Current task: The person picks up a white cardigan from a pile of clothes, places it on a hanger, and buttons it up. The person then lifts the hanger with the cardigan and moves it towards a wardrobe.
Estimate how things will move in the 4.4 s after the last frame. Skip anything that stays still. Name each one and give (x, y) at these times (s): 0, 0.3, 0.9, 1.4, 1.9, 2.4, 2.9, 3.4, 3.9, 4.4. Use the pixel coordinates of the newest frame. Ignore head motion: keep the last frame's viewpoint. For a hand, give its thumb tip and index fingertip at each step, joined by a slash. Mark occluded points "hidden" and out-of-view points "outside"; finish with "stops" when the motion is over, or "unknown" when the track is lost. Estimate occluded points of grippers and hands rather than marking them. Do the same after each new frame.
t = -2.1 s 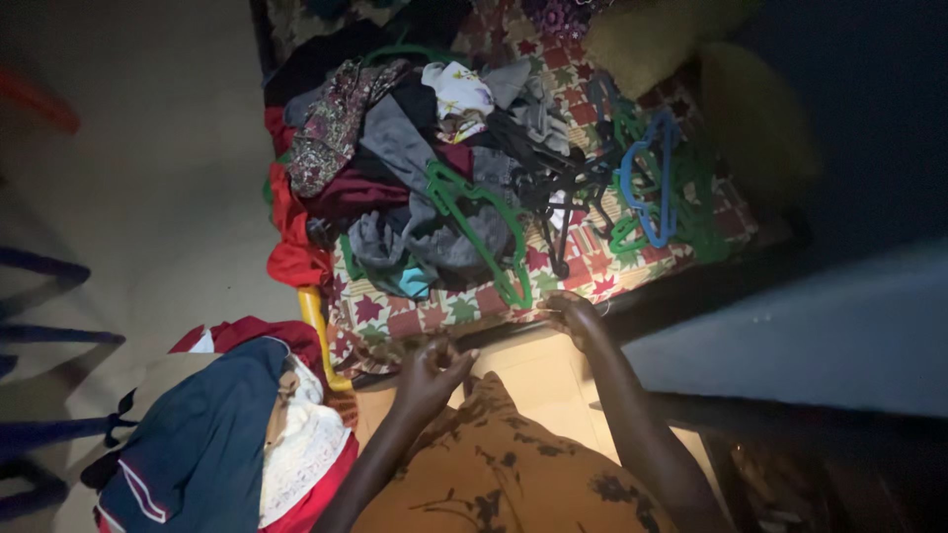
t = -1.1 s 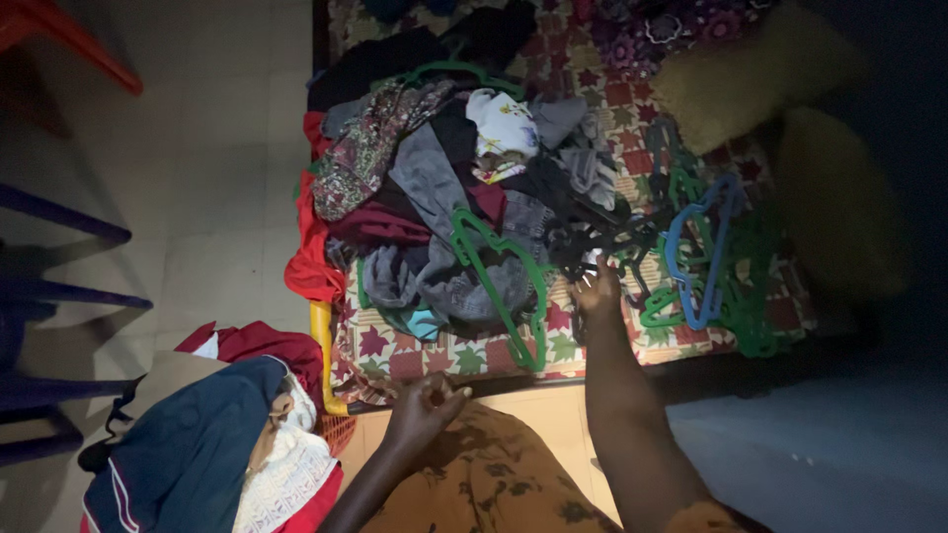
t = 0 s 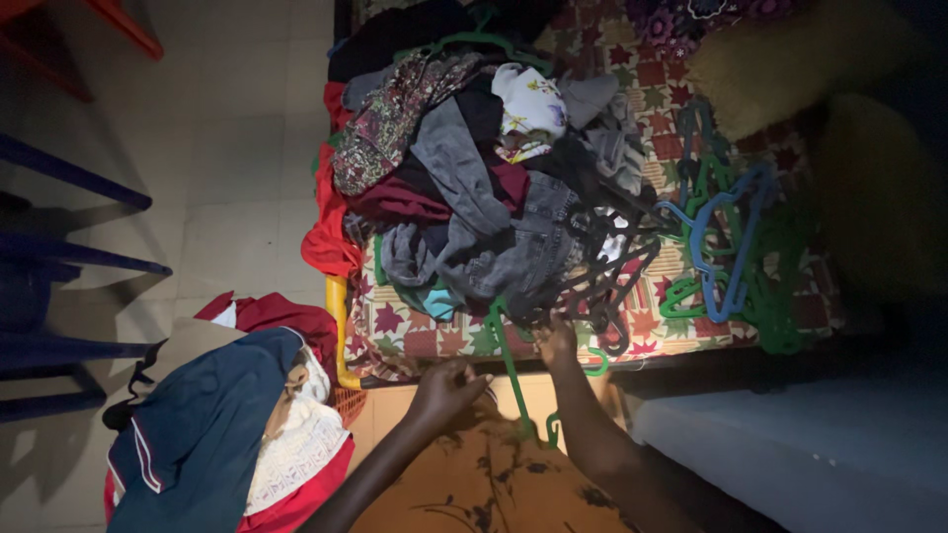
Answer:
black plastic hanger: (592, 281) (597, 279) (602, 280) (593, 285) (582, 298) (559, 290) (540, 287) (548, 313) (511, 315) (464, 378)
green plastic hanger: (536, 376) (537, 376) (543, 370) (542, 377) (566, 400) (617, 383) (687, 271) (673, 217) (683, 208) (683, 208)
left hand: (489, 377)/(469, 385) (489, 379)/(481, 389) (511, 343)/(504, 300) (527, 310)/(525, 301) (509, 330)/(508, 340) (461, 316)/(467, 329) (447, 333)/(458, 336) (461, 359)/(464, 352) (441, 374)/(450, 372) (391, 402)/(408, 401)
right hand: (553, 302)/(551, 296) (546, 297)/(547, 293) (553, 306)/(552, 302) (555, 315)/(553, 308) (558, 352)/(560, 344) (641, 318)/(637, 313) (738, 301)/(749, 286) (682, 234)/(666, 225) (580, 270)/(587, 250) (512, 359)/(496, 348)

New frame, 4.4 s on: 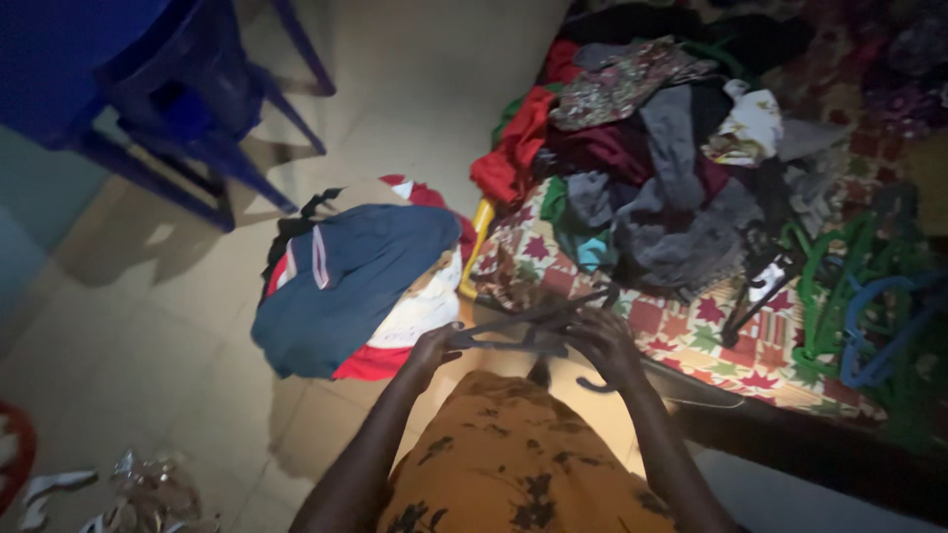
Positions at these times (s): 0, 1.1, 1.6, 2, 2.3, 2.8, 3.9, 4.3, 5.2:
black plastic hanger: (539, 332) (354, 386) (319, 388) (287, 350) (288, 328) (261, 300) (240, 284) (270, 283) (284, 267)
navy garment with striped trim: (350, 281) (350, 281) (377, 266) (424, 266) (431, 271) (425, 278) (430, 269) (412, 275) (383, 252)
left hand: (455, 326)/(465, 335) (326, 410)/(313, 395) (302, 368)/(297, 361) (278, 331)/(271, 329) (277, 310)/(273, 310) (241, 287)/(244, 287) (225, 269)/(232, 268) (264, 264)/(270, 256) (285, 247)/(296, 243)
right hand: (579, 344)/(572, 326) (382, 374)/(384, 362) (403, 305)/(410, 304) (439, 279)/(460, 279) (449, 289)/(485, 292) (451, 301)/(461, 313) (421, 308)/(431, 313) (427, 323)/(435, 326) (391, 293)/(406, 300)

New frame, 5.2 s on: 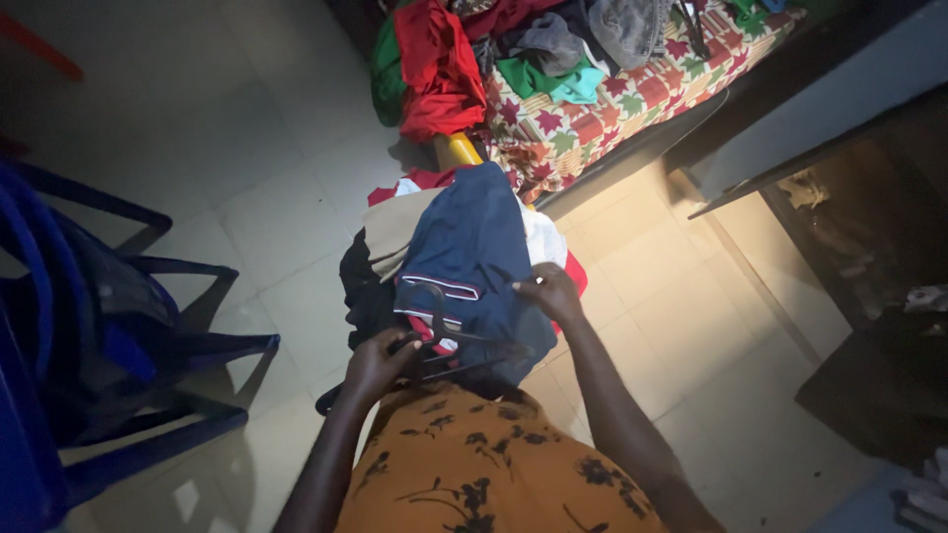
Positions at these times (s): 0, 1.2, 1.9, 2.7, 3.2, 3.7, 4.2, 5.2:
black plastic hanger: (432, 363) (415, 329) (414, 333) (416, 345) (419, 349) (423, 343) (416, 339) (516, 307)
navy garment with striped trim: (471, 266) (492, 20) (530, 65) stops
beige garment: (394, 230) (394, 230) (394, 230) (439, 258) (448, 217) (521, 98) (547, 55) (486, 39)
left hand: (418, 346)/(409, 338) (398, 317)/(391, 311) (398, 319)/(395, 315) (401, 332)/(398, 329) (405, 333)/(398, 328) (407, 329)/(403, 328) (400, 328)/(394, 327) (420, 312)/(406, 294)
right hand: (517, 288)/(529, 280) (625, 46)/(655, 20) (529, 194)/(525, 184) (497, 283)/(504, 278) (529, 268)/(532, 262) (616, 142)/(612, 133) (635, 56)/(644, 56) (547, 315)/(546, 316)

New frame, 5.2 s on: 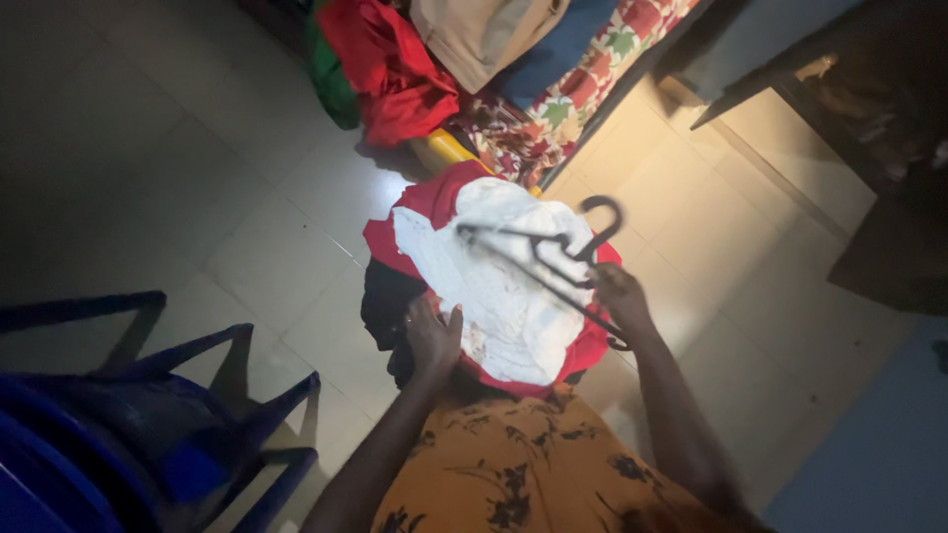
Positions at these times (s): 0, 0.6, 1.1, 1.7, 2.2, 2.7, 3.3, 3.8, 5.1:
black plastic hanger: (552, 274) (610, 272) (602, 272) (595, 269) (586, 279) (587, 284) (498, 360) (579, 310) (532, 338)
white lace cardigan: (501, 281) (476, 251) (459, 244) (428, 247) (433, 249) (439, 257) (451, 276) (461, 264) (446, 262)
left hand: (455, 312)/(434, 298) (520, 333)/(497, 332) (520, 323)/(505, 299) (396, 325)/(392, 324) (462, 310)/(422, 276) (390, 240)/(415, 238) (520, 329)/(529, 301) (412, 295)/(412, 283) (450, 317)/(449, 307)
right hand: (590, 276)/(587, 273) (627, 281)/(623, 289) (620, 281)/(616, 289) (613, 281)/(609, 288) (605, 291)/(602, 299) (615, 296)/(611, 298) (537, 335)/(527, 313) (620, 298)/(623, 283) (566, 335)/(566, 316)

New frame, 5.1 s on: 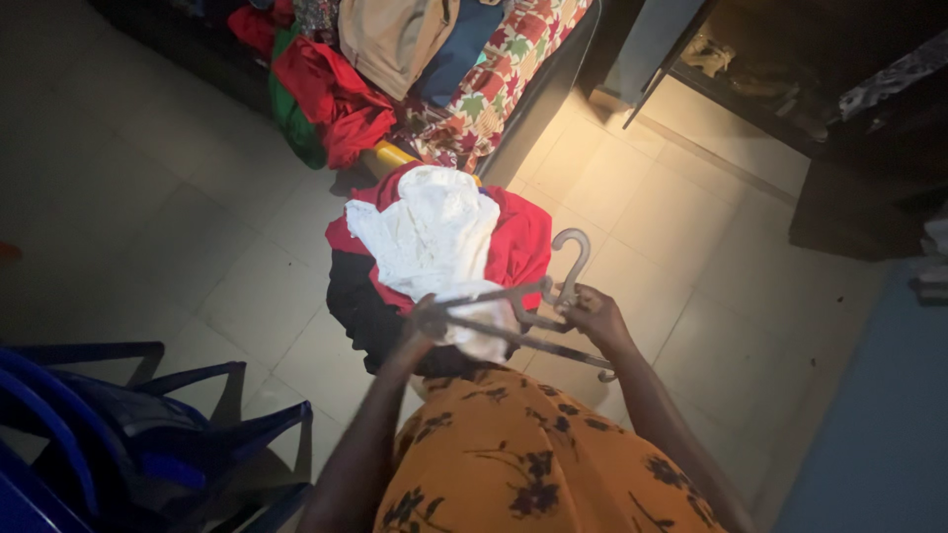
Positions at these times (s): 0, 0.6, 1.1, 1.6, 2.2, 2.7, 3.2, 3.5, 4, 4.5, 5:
black plastic hanger: (529, 317) (565, 298) (588, 337) (514, 335) (477, 322) (530, 313) (616, 258) (568, 250) (529, 258) (530, 266) (543, 277)
white lace cardigan: (437, 252) (419, 250) (424, 258) (434, 271) (453, 273) (517, 237) (511, 232) (477, 271) (465, 282) (469, 290) (473, 290)
left hand: (453, 313)/(452, 305) (458, 285)/(438, 264) (454, 257)/(453, 251) (388, 253)/(416, 239) (383, 252)/(441, 215) (476, 209)/(527, 171) (394, 184)/(392, 160) (353, 225)/(352, 226) (498, 297)/(489, 305) (495, 289)/(485, 282) (495, 303)/(492, 301)
right hand: (560, 309)/(559, 292) (592, 305)/(595, 305) (613, 354)/(614, 353) (562, 323)/(563, 282) (533, 288)/(526, 278) (567, 244)/(561, 247) (661, 244)/(661, 237) (604, 261)/(602, 248) (564, 278)/(564, 264) (572, 285)/(572, 278) (578, 294)/(580, 292)

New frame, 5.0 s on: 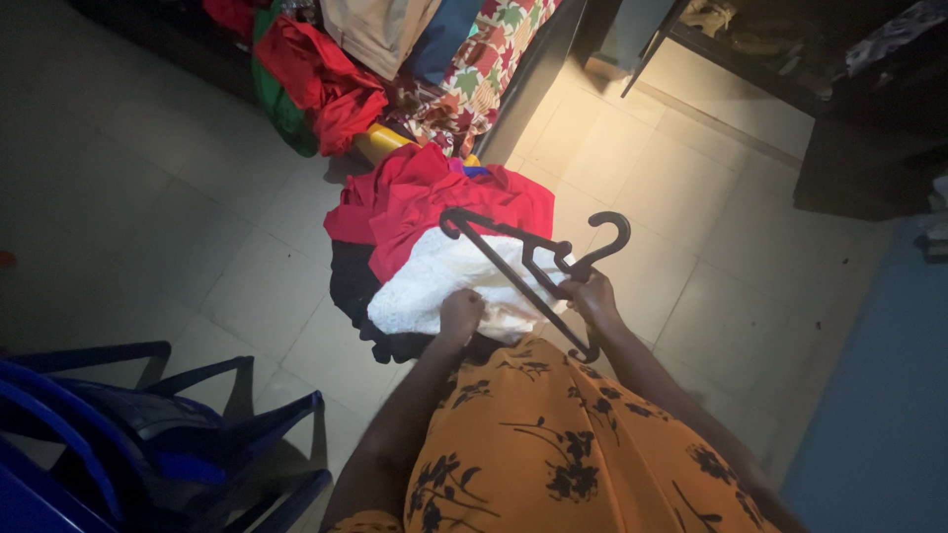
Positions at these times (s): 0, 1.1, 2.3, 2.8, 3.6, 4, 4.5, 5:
black plastic hanger: (527, 271) (466, 267) (522, 256) (546, 254) (666, 258) (727, 198) (917, 147) (785, 203)
white lace cardigan: (459, 289) (472, 297) (473, 282) (483, 272) (569, 280) (655, 268) (766, 250) (758, 242)
left hand: (482, 300)/(479, 299) (477, 271)/(479, 268) (378, 236)/(388, 222) (472, 282)/(470, 272) (602, 240)/(586, 220) (657, 193)/(644, 175) (795, 159)/(785, 137) (741, 184)/(736, 170)
right hand: (564, 285)/(565, 284) (499, 269)/(495, 264) (558, 268)/(563, 258) (545, 257)/(547, 252) (716, 256)/(717, 248) (857, 253)/(861, 246) (883, 264)/(899, 253) (913, 237)/(903, 243)

